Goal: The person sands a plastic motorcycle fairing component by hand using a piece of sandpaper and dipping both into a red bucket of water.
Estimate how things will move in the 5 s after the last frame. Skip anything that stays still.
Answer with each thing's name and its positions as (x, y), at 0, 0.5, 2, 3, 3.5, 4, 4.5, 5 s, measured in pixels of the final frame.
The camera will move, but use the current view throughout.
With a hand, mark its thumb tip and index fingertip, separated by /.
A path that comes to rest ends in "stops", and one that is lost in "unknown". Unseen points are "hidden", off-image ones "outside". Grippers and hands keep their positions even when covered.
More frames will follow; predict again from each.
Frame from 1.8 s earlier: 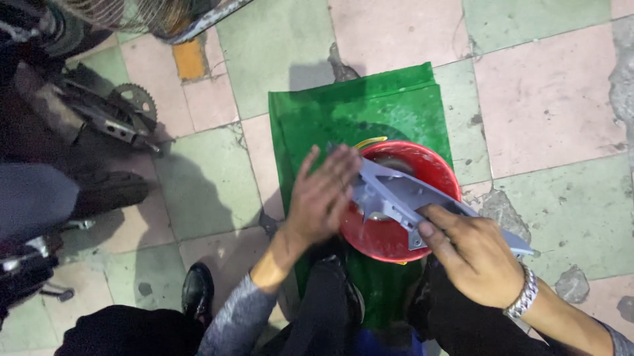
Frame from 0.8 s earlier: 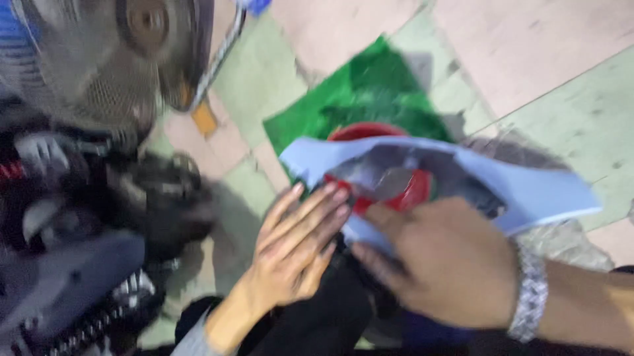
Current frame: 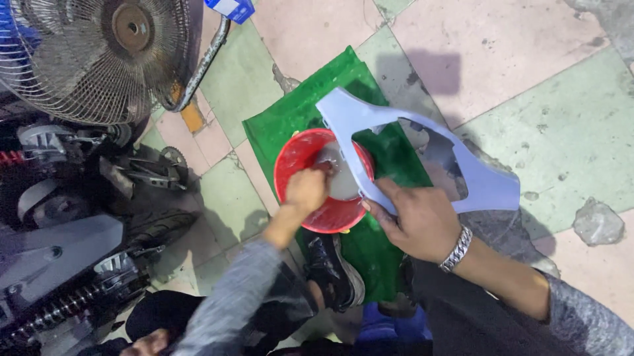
light blue-gray plastic motorcycle fairing: (416, 160) (394, 163) (612, 314) (549, 279) (599, 298) outside outside outside
small dark piece of sandpaper: (325, 170) (338, 183) hidden hidden (543, 279) (577, 252) (498, 301) outside
left hand: (330, 179)/(321, 184) (339, 189)/(341, 188) (454, 255)/(492, 234) (395, 232)/(418, 219) (491, 342)/(547, 323) (514, 293)/(574, 286) outside/(516, 349) outside
right hand: (368, 210)/(376, 191) (355, 208)/(362, 187) (542, 349)/(535, 320) (471, 323)/(491, 326) (536, 347)/(561, 343) (564, 337)/(599, 316) outside outside

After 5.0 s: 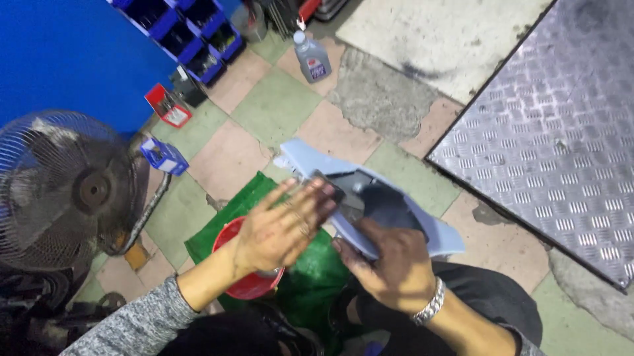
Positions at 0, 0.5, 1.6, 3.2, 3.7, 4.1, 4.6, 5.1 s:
light blue-gray plastic motorcycle fairing: (371, 201) (383, 171) (239, 265) (270, 272) (271, 274) (271, 273) (282, 274) (281, 276)
small dark piece of sandpaper: (327, 186) (352, 167) hidden (231, 259) (246, 275) hidden hidden hidden
left hand: (316, 235)/(332, 204) (336, 200)/(347, 188) (180, 274)/(181, 251) (249, 286)/(242, 264) (244, 301)/(247, 276) (240, 278)/(238, 265) (244, 300)/(247, 276) (252, 307)/(252, 283)
right hand: (338, 249)/(347, 232) (360, 208)/(373, 205) (242, 300)/(250, 297) (269, 300)/(277, 295) (272, 305)/(281, 296) (271, 300)/(280, 293) (285, 297)/(287, 290) (286, 297)/(294, 295)

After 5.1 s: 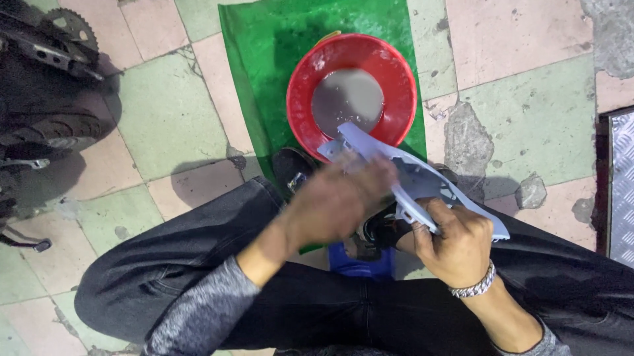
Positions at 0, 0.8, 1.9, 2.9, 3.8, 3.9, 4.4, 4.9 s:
light blue-gray plastic motorcycle fairing: (416, 181) (418, 184) (421, 181) (417, 177) (427, 176) (436, 164) (439, 158) (439, 181)
small dark piece of sandpaper: hidden (340, 114) (349, 116) hidden (334, 103) (335, 96) hidden hidden
left hand: (370, 206)/(397, 180) (349, 167)/(367, 139) (354, 176)/(377, 144) (376, 203)/(411, 194) (332, 128)/(344, 99) (333, 112)/(340, 94) (351, 110)/(354, 106) (382, 153)/(412, 130)
right hand: (417, 216)/(422, 215) (423, 223)/(426, 217) (428, 222)/(431, 220) (430, 226)/(438, 231) (438, 207)/(441, 211) (451, 201)/(454, 207) (451, 194)/(453, 198) (433, 205)/(440, 204)

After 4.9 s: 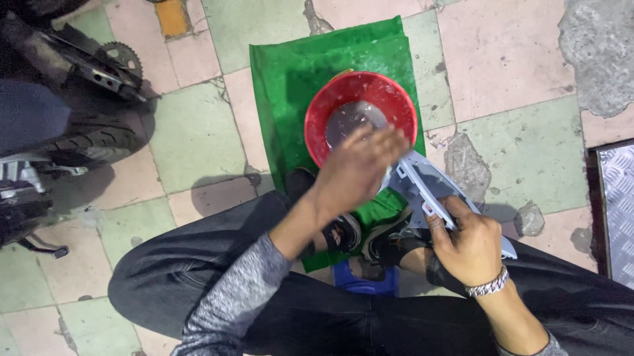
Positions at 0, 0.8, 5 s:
light blue-gray plastic motorcycle fairing: (436, 193) (417, 190) (431, 191)
left hand: (386, 165)/(411, 145) (398, 229)/(425, 204) (381, 195)/(402, 169)
right hand: (430, 214)/(437, 214) (426, 230)/(434, 233) (436, 229)/(438, 227)

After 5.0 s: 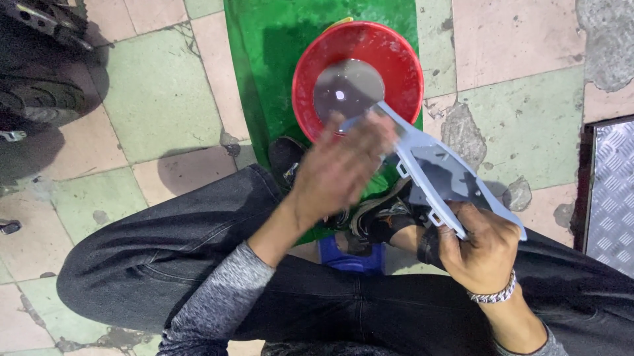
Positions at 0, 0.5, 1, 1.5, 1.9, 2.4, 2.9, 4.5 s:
small dark piece of sandpaper: hidden hidden (432, 176) (390, 126) hidden hidden hidden hidden
left hand: (381, 176)/(408, 147) (383, 162)/(412, 159) (401, 215)/(436, 189) (388, 169)/(405, 139) (383, 188)/(419, 161) (396, 198)/(430, 177) (389, 184)/(409, 155) (395, 190)/(410, 163)
right hand: (443, 216)/(444, 213) (443, 214)/(447, 219) (442, 217)/(454, 231) (439, 216)/(440, 212) (440, 213)/(444, 221) (442, 214)/(449, 225) (441, 211)/(442, 213) (440, 212)/(440, 212)

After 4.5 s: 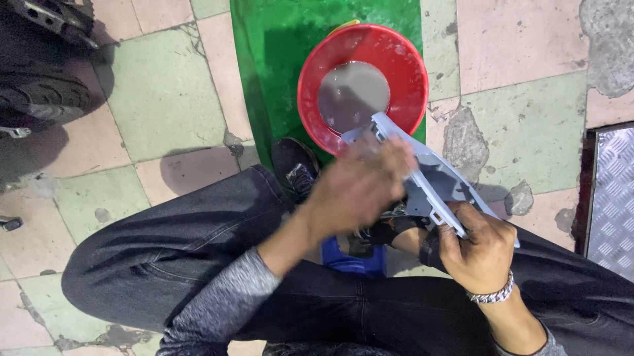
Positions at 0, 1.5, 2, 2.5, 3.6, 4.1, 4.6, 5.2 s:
light blue-gray plastic motorcycle fairing: (436, 180) (441, 177) (443, 178) (451, 161) (453, 172) (458, 172) (449, 180) (456, 171)
small dark piece of sandpaper: hidden (422, 170) (381, 119) (352, 84) hidden hidden hidden (438, 155)
left hand: (398, 191)/(414, 165) (417, 208)/(438, 187) (396, 183)/(413, 154) (349, 85)/(351, 80) (413, 170)/(441, 151) (407, 183)/(446, 169) (393, 158)/(425, 141) (415, 195)/(450, 176)
right hand: (443, 214)/(443, 214) (441, 216)/(441, 216) (437, 216)/(439, 216) (461, 200)/(465, 200) (448, 201)/(454, 201) (455, 212)/(456, 217) (452, 213)/(451, 213) (464, 215)/(460, 214)

